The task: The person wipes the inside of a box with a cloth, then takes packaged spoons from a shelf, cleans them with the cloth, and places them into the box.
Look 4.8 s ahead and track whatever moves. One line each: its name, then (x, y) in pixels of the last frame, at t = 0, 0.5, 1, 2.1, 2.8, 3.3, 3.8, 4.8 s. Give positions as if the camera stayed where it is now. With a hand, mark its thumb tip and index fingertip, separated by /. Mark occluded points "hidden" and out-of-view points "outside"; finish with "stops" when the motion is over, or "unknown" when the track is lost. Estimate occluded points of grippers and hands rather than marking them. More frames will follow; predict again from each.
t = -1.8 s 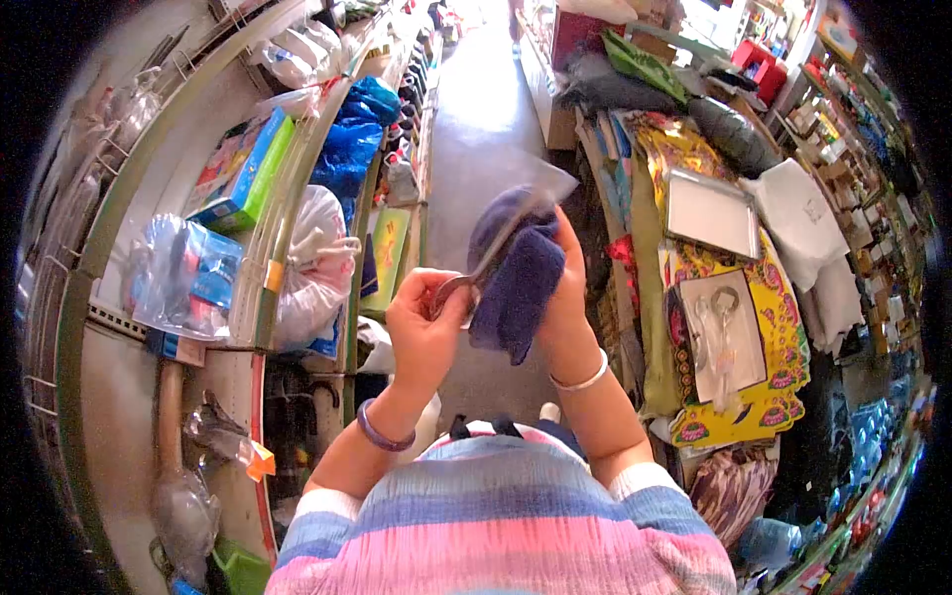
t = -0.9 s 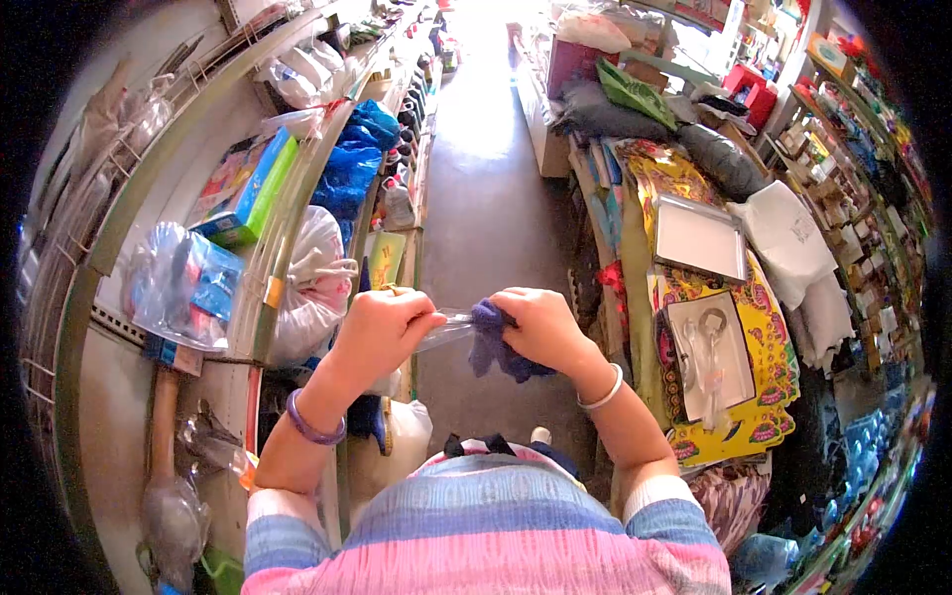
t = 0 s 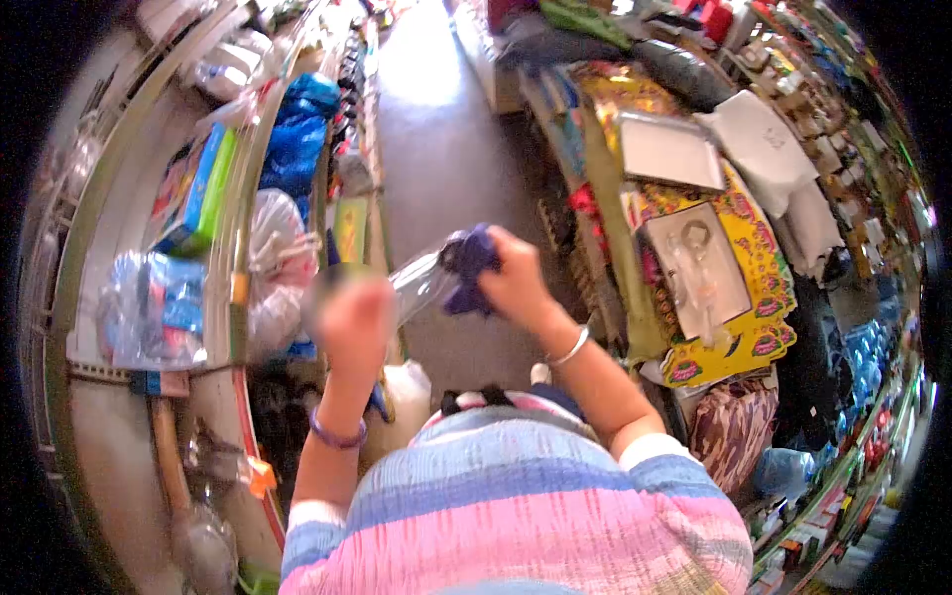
dark blue cloth: (470, 271) (473, 303) (547, 225) (736, 396) (737, 406) stops
spoon in clear plastic sleeve: (416, 283) (435, 257) (457, 287) (578, 279) (706, 283) (709, 274) stops
left hand: (381, 283)/(378, 287) (390, 280)/(392, 277) (433, 319)/(432, 324) (563, 290)/(567, 295) (704, 304)/(702, 295) (643, 303)/(644, 301) (287, 390)/(278, 383) (210, 489)/(207, 483)
right hand: (480, 261)/(473, 244) (494, 251)/(482, 231) (536, 209)/(535, 189) (767, 387)/(783, 383) (721, 283)/(720, 284) (699, 253)/(707, 238) (324, 365)/(311, 358) (223, 487)/(215, 484)

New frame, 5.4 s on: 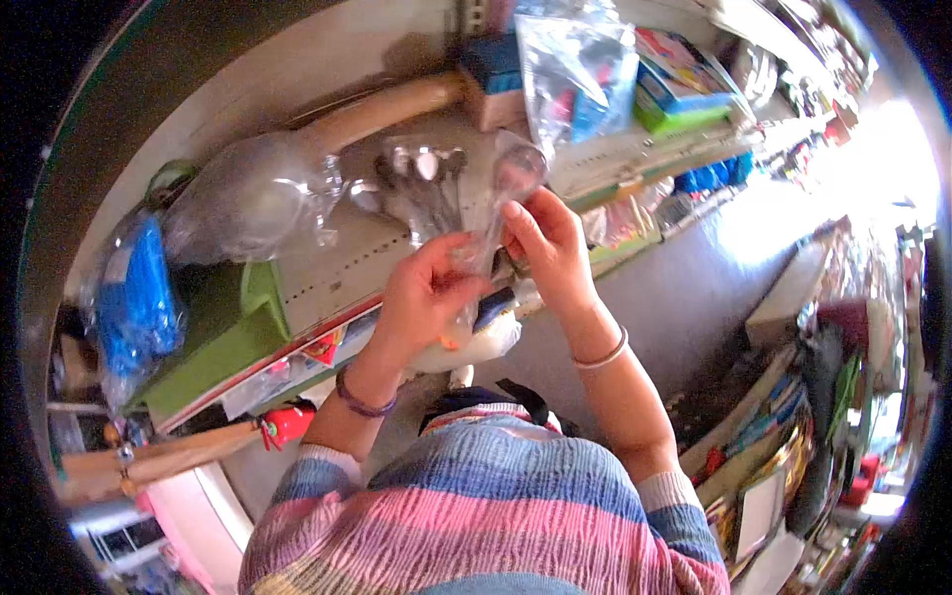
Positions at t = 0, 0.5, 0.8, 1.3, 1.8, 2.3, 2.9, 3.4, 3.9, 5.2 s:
dark blue cloth: outside outside outside outside (722, 526) (741, 470) (750, 473) (728, 501) (742, 478) (738, 523)
spoon in clear sleeve with orange label: (489, 235) (655, 340) (699, 419) (730, 480) (745, 492) (757, 481) (754, 477) (770, 461) (745, 477) (759, 449)
left hand: (478, 282)/(470, 235) (632, 367)/(628, 374) (688, 422)/(678, 429) (718, 481)/(711, 482) (734, 494)/(723, 499) (731, 488)/(719, 485) (741, 487)/(730, 490) (754, 473)/(747, 472) (734, 491)/(731, 479) (751, 452)/(738, 457)
right hand: (506, 208)/(499, 198) (683, 339)/(675, 331) (693, 530)/(696, 528) outside (742, 564)/(759, 537) (774, 485)/(792, 485) (739, 492)/(772, 493) (758, 548)/(773, 517) (732, 521)/(774, 498) (756, 547)/(764, 529)

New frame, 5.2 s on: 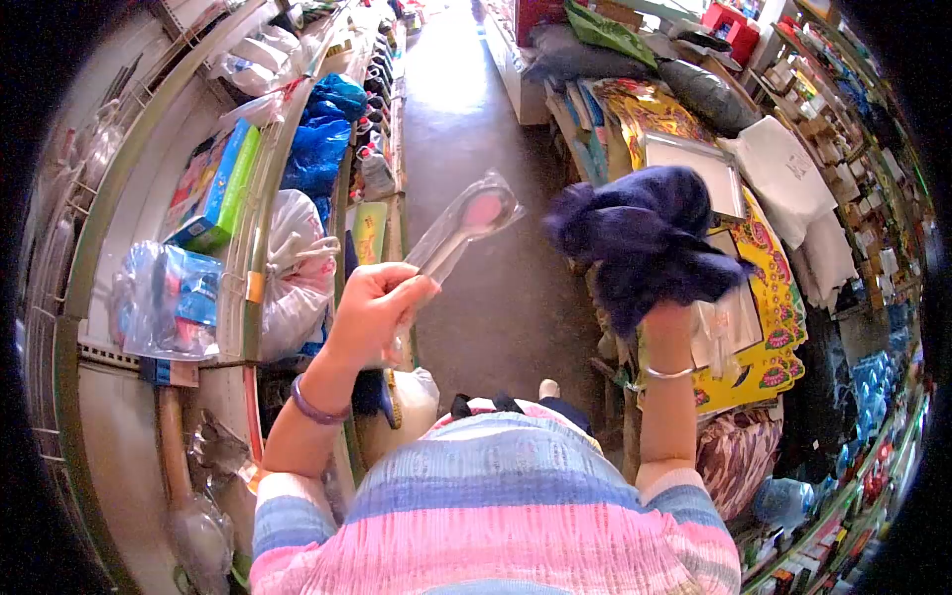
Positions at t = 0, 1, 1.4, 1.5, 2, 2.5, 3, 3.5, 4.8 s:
dark blue cloth: (643, 241) (583, 318) (565, 290) (561, 281) (579, 279) (595, 260) (582, 274) (580, 260) (517, 304)
spoon in clear sleeve with orange label: (434, 260) (436, 250) (485, 278) (490, 282) (487, 288) (463, 294) (460, 318) (465, 296) (455, 291)
left hand: (425, 281)/(433, 296) (434, 280)/(447, 282) (482, 306)/(486, 314) (488, 315)/(491, 319) (484, 323)/(478, 325) (445, 330)/(442, 326) (438, 344)/(443, 338) (451, 323)/(462, 319) (440, 283)/(422, 288)
right hand: (666, 238)/(648, 216) (561, 296)/(568, 298) (512, 289)/(510, 248) (509, 285)/(508, 245) (524, 277)/(532, 232) (544, 256)/(543, 219) (552, 250)/(541, 230) (572, 215)/(570, 206) (493, 307)/(480, 296)

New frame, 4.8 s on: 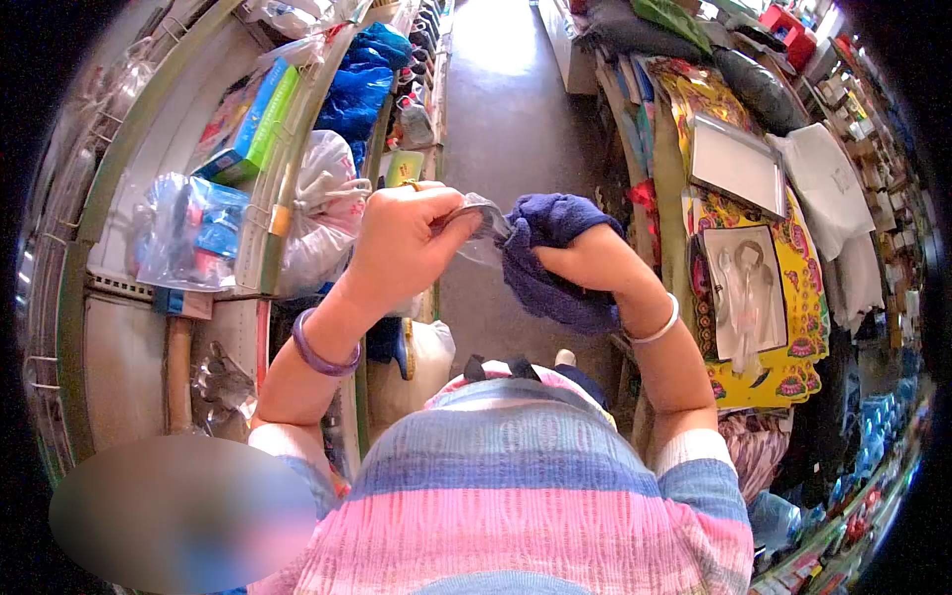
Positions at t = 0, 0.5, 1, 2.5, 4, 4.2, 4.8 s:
dark blue cloth: (553, 253) (611, 221) (529, 221) (576, 197) (541, 224) (572, 207) (572, 197)
spoon in clear sleeve with orange label: (491, 228) (494, 118) (564, 114) (554, 129) (519, 127) (549, 139) (461, 223)
left hand: (475, 217)/(455, 221) (380, 167)/(379, 163) (483, 203)/(479, 193) (484, 234)/(480, 235) (470, 227)/(462, 228) (476, 240)/(471, 242) (419, 177)/(408, 168)
right hand: (528, 253)/(515, 240) (598, 222)/(595, 187) (522, 190)/(523, 171) (571, 159)/(562, 144) (526, 191)/(529, 156) (592, 149)/(585, 139) (546, 179)/(527, 153)

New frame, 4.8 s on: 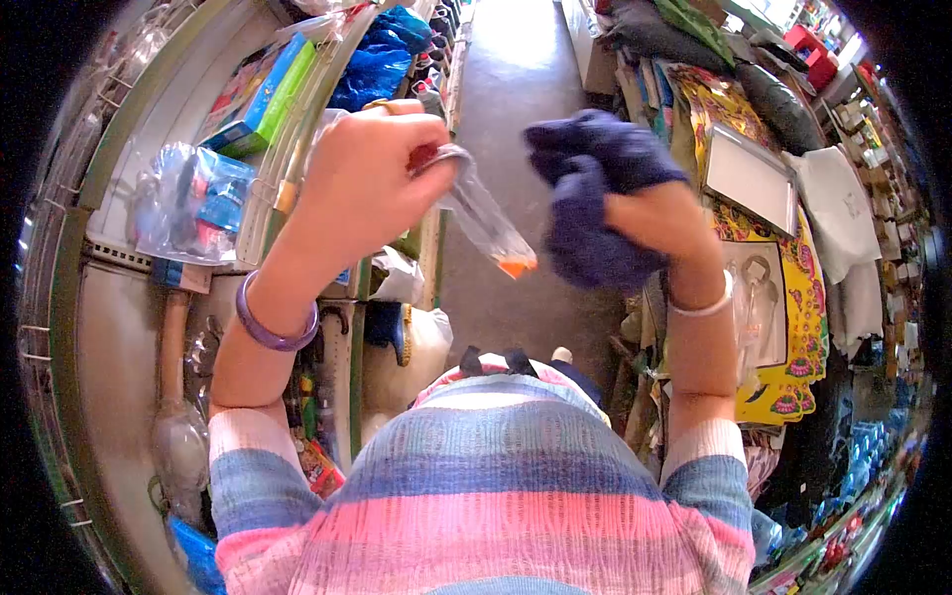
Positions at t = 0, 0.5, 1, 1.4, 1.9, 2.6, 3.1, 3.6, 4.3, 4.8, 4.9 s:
dark blue cloth: (598, 196) (519, 235) (563, 247) (603, 213) (556, 207) (561, 203) (548, 206) (529, 217) (506, 240) (521, 207) (519, 204)
spoon in clear sleeve with orange label: (480, 213) (477, 212) (477, 205) (465, 218) (464, 243) (466, 262) (473, 264) (476, 268) (485, 280) (497, 281) (493, 278)
left hand: (440, 161)/(430, 150) (457, 176)/(445, 166) (425, 155)/(419, 144) (418, 153)/(414, 143) (424, 174)/(418, 162) (419, 184)/(412, 172) (405, 192)/(404, 176) (408, 204)/(420, 190) (458, 211)/(453, 184) (461, 215)/(463, 186) (461, 217)/(465, 189)
right hand: (573, 175)/(555, 146) (504, 245)/(498, 228) (561, 248)/(551, 234) (582, 222)/(573, 198) (517, 204)/(516, 187) (544, 180)/(536, 164) (527, 191)/(517, 167) (506, 223)/(492, 179) (489, 222)/(479, 205) (483, 209)/(481, 195) (483, 214)/(475, 197)

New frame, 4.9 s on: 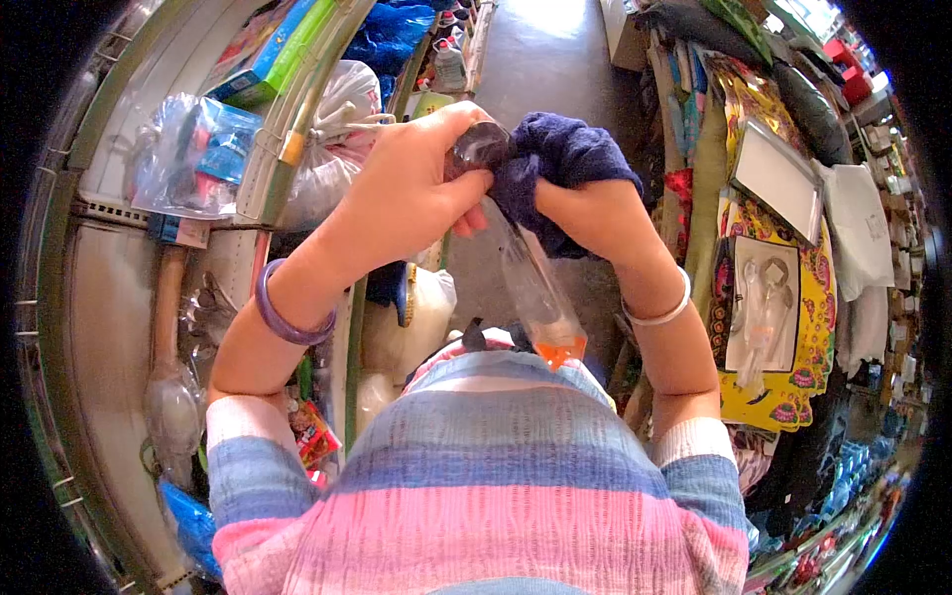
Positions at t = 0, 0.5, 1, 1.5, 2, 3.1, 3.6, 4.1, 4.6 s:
dark blue cloth: (559, 173) (563, 192) (627, 221) (538, 231) (643, 181) (753, 436) (757, 448) (757, 448) hidden
spoon in clear sleeve with orange label: (521, 253) (510, 239) (527, 128) (608, 158) (572, 189) (749, 308) (778, 300) (768, 292) hidden
left hand: (490, 180)/(497, 149) (490, 153)/(491, 138) (393, 127)/(401, 114) (508, 223)/(500, 212) (499, 254)/(494, 246) (687, 262)/(686, 259) (755, 260)/(762, 256) (671, 244)/(683, 231) (260, 309)/(249, 300)
right hand: (514, 179)/(506, 159) (526, 191)/(501, 171) (634, 173)/(620, 158) (535, 202)/(533, 195) (670, 139)/(668, 129) (779, 431)/(783, 431) (763, 350)/(770, 342) (747, 319)/(769, 302) (328, 265)/(309, 250)

